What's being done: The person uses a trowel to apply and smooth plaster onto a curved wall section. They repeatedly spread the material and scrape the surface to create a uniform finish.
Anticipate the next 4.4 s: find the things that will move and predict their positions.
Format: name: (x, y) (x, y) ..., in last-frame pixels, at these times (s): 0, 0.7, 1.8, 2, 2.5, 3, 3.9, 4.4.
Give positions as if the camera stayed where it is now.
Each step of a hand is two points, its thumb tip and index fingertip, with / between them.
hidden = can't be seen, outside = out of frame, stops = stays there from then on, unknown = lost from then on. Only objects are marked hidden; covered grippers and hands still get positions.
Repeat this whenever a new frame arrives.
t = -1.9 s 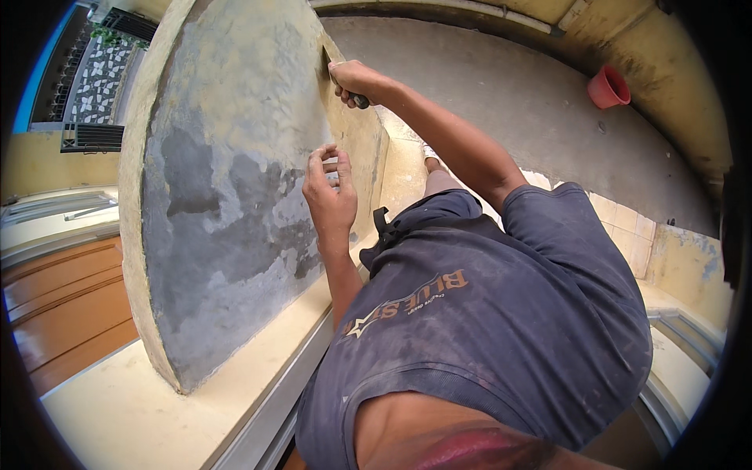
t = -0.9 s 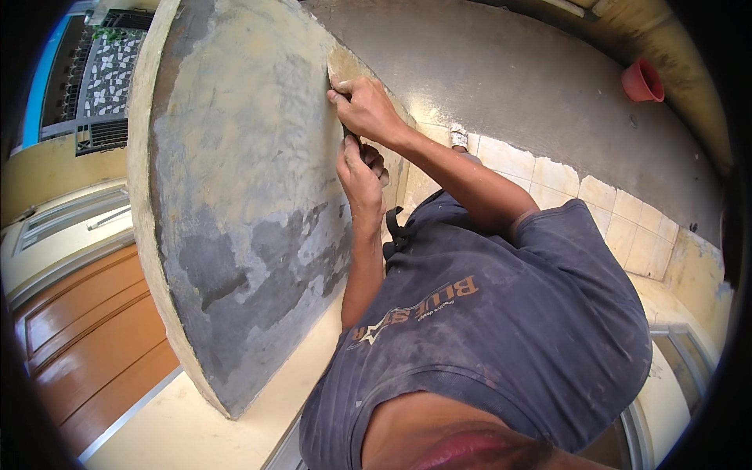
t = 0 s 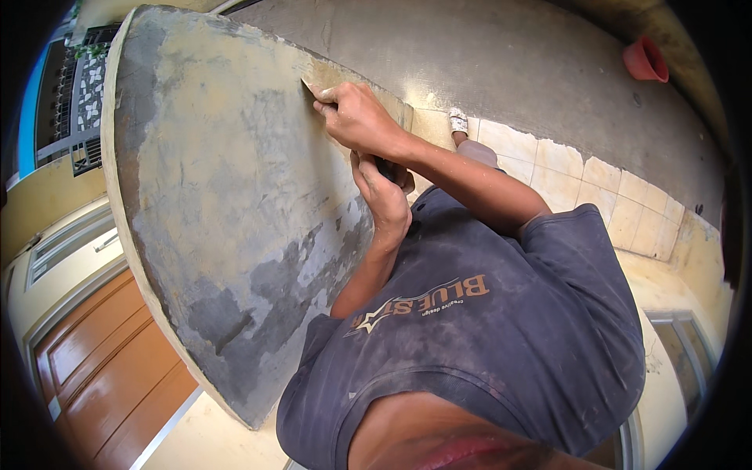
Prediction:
metal putty knife with black and red handle: (344, 123) (346, 148) (324, 129) (329, 131) (330, 122) (324, 128) (340, 99) (340, 108)
left hand: (362, 153)/(376, 144) (365, 177)/(375, 162) (346, 163)/(323, 147) (355, 161)/(324, 145) (360, 155)/(332, 141) (352, 156)/(325, 148) (365, 134)/(343, 132) (365, 131)/(338, 126)
right hand: (326, 107)/(321, 109) (346, 141)/(336, 119) (315, 115)/(318, 113) (316, 112)/(321, 121) (316, 108)/(323, 117) (311, 114)/(314, 116) (319, 89)/(319, 88) (332, 102)/(341, 76)

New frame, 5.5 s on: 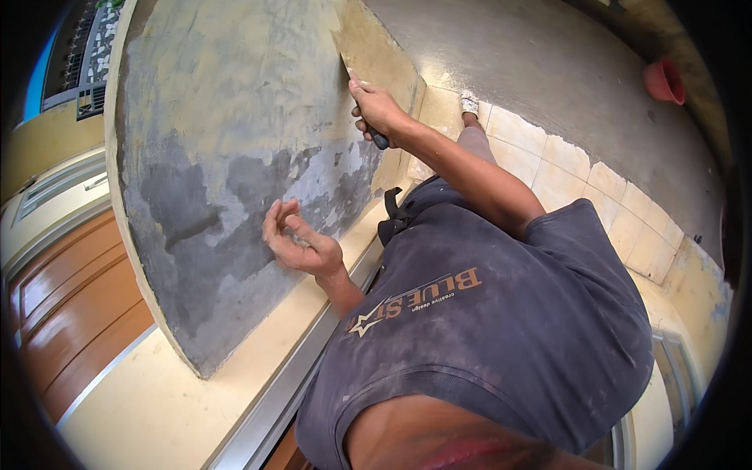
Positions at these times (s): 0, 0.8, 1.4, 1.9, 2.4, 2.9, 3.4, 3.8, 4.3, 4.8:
metal putty knife with black and red handle: (361, 100) (363, 97) (364, 86) (363, 70) (374, 65) (370, 54) (366, 51) (359, 55) (366, 43) (368, 48)
left hand: (296, 211)/(278, 196) (268, 247)/(249, 258) (265, 245)/(249, 262) (264, 242)/(247, 259) (264, 242)/(247, 260) (261, 246)/(244, 261) (244, 44)/(230, 23) (207, 13)/outside (226, 17)/outside (233, 17)/outside
right hand: (351, 78)/(347, 91) (348, 73)/(349, 81) (349, 63)/(352, 67) (348, 60)/(349, 62) (358, 49)/(358, 57) (357, 36)/(358, 42) (353, 38)/(353, 48) (351, 37)/(351, 42) (350, 29)/(351, 38) (350, 33)/(353, 45)

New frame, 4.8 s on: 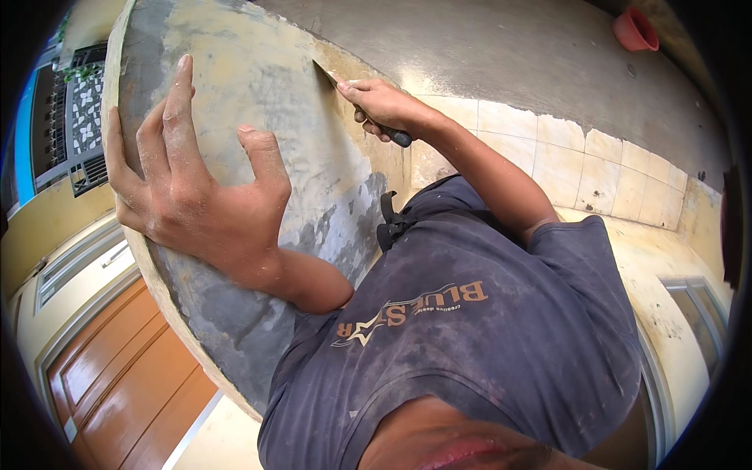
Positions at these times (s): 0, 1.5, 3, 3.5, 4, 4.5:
metal putty knife with black and red handle: (357, 101) (353, 87) (415, 112) (412, 72) (324, 16) (321, 33)
left hand: (232, 136)/(197, 54) (235, 137)/(199, 46) (227, 115)/(213, 53) (392, 100)/(398, 90) (348, 11)/(330, 30) (303, 60)/(319, 31)
right hand: (338, 92)/(341, 97) (339, 68)/(340, 69) (437, 131)/(424, 96) (447, 79)/(419, 68) outside (337, 10)/(325, 22)

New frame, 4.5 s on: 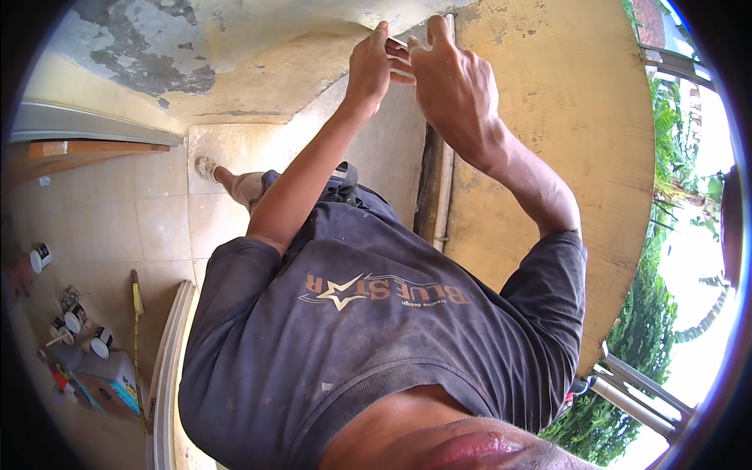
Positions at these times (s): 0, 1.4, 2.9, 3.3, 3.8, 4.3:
metal putty knife with black and red handle: (402, 46) (383, 70) (353, 75) (315, 91) (240, 78) (243, 49)
left hand: (377, 22)/(400, 47) (360, 49)/(348, 45) (335, 54)/(324, 53) (294, 59)/(294, 75) (214, 92)/(217, 81) (213, 66)/(222, 57)
right hand: (426, 65)/(416, 52) (389, 107)/(393, 103) (359, 101)/(363, 99) (317, 128)/(345, 79) (249, 63)/(266, 53) (249, 39)/(268, 42)

